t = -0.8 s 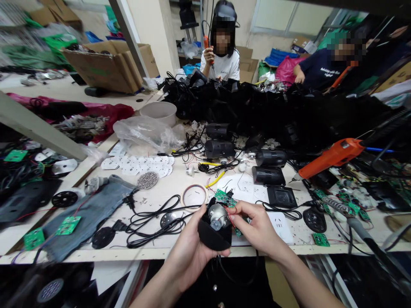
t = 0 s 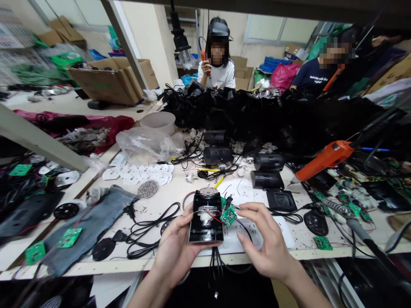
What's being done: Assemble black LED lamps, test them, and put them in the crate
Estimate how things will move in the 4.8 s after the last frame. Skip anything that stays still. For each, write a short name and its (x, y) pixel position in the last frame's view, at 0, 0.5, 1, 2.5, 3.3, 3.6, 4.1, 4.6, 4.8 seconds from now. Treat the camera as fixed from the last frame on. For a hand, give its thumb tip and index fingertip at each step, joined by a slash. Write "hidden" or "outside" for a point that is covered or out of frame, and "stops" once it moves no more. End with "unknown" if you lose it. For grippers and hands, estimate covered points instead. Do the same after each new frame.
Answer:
black LED lamp body with wiring and power cord: (207, 218) (203, 217) (209, 217) (189, 205) (193, 205) (194, 203) (193, 200) (194, 202) (199, 208)
left hand: (196, 211)/(203, 198) (202, 204)/(197, 193) (205, 211)/(202, 193) (199, 216)/(173, 190) (205, 215)/(173, 193) (206, 213)/(174, 190) (201, 212)/(187, 189) (203, 214)/(195, 196) (210, 220)/(199, 197)
right hand: (243, 230)/(236, 212) (237, 225)/(225, 225) (223, 232)/(211, 238) (219, 220)/(206, 210) (210, 215)/(211, 214) (214, 215)/(208, 217) (215, 227)/(206, 213) (224, 212)/(217, 213) (227, 207)/(211, 198)

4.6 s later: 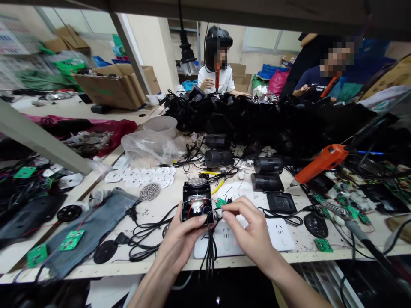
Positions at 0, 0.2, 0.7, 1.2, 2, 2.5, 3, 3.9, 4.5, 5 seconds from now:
black LED lamp body with wiring and power cord: (197, 204) (202, 209) (203, 208) (200, 207) (214, 218) (208, 220) (213, 220) (212, 221) (214, 216) (214, 214)
black curved lamp cover: (267, 182) (267, 182) (267, 182) (267, 182) (262, 178) (263, 177) (227, 204) (219, 209) (221, 206) (220, 205)
left hand: (206, 215)/(198, 198) (213, 221)/(201, 199) (212, 235)/(206, 208) (204, 217)/(199, 214) (203, 208)/(219, 211) (198, 207)/(217, 214) (208, 203)/(228, 212) (203, 197)/(224, 202) (205, 193)/(226, 199) (205, 192)/(224, 198)
right hand: (226, 213)/(220, 214) (229, 208)/(215, 199) (210, 231)/(197, 226) (218, 231)/(200, 216) (252, 178)/(270, 178) (253, 180)/(267, 169) (231, 233)/(226, 189) (223, 237)/(213, 198) (223, 229)/(215, 193) (223, 227)/(216, 192)

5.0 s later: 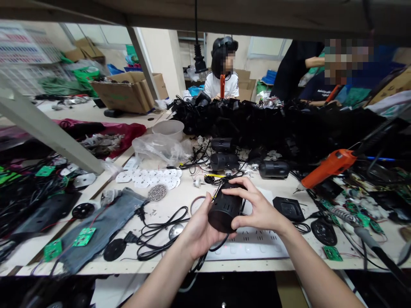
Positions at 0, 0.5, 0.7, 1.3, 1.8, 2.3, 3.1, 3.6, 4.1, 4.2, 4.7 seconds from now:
black LED lamp body with wiring and power cord: (220, 216) (220, 216) (218, 213) (225, 230) (161, 158) (168, 189) outside outside outside outside outside
black curved lamp cover: (227, 207) (227, 204) (224, 205) (238, 219) (167, 152) (170, 182) outside outside outside outside outside
left hand: (211, 193)/(230, 200) (224, 205)/(227, 201) (229, 219)/(221, 193) (237, 252)/(226, 202) (163, 152)/(173, 146) (162, 179)/(172, 171) outside unknown
right hand: (230, 229)/(223, 194) (226, 235)/(219, 196) (240, 205)/(239, 169) (237, 233)/(228, 194) (209, 227)/(200, 209) (269, 183)/(262, 172) (278, 267)/(259, 254) (251, 276)/(237, 248) (264, 253)/(259, 240) (285, 246)/(278, 239) (307, 258)/(292, 256)

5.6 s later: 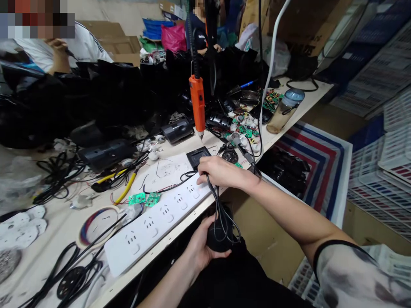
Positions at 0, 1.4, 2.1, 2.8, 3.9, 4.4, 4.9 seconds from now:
black LED lamp body with wiring and power cord: (220, 233) (220, 224) (222, 225) (223, 225) (226, 231) (226, 229) (231, 231)
black curved lamp cover: (222, 229) (221, 222) (224, 222) (225, 223) (227, 228) (228, 226) (232, 229)
left hand: (218, 213)/(223, 221) (219, 211)/(225, 218) (226, 210)/(225, 217) (229, 208)/(228, 219) (231, 213)/(222, 211) (229, 211)/(223, 211) (236, 212)/(229, 212)
right hand: (198, 181)/(203, 180) (236, 195)/(232, 187) (229, 206)/(224, 214) (230, 207)/(221, 211) (228, 211)/(223, 213) unknown

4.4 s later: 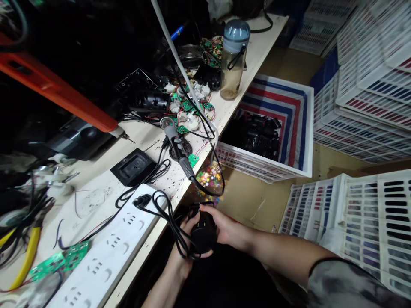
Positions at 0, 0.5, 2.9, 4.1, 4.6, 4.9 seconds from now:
black LED lamp body with wiring and power cord: (203, 232) (209, 232) (208, 232) (208, 234) (207, 240) (206, 243)
black curved lamp cover: (204, 228) (210, 229) (210, 229) (210, 230) (208, 237) (207, 239)
left hand: (200, 213)/(198, 211) (207, 212)/(204, 210) (205, 214)/(203, 209) (207, 217)/(204, 210) (205, 223)/(202, 214) (201, 224)/(199, 215)

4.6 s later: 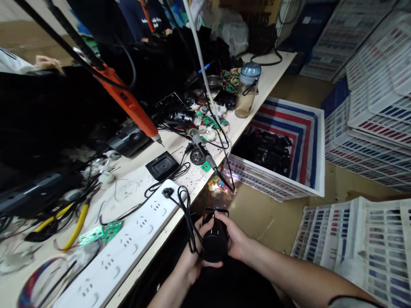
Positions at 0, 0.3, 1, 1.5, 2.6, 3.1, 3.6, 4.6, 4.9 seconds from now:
black LED lamp body with wiring and power cord: (215, 240) (213, 243) (169, 280) outside outside outside (45, 295) (51, 283) (52, 282)
black curved lamp cover: (216, 237) (215, 239) (167, 272) outside outside outside (52, 277) (58, 269) (58, 268)
right hand: (216, 212)/(209, 223) (214, 213)/(207, 225) (194, 204)/(183, 206) (192, 198)/(179, 202) outside outside outside (67, 299)/outside (71, 293)/outside

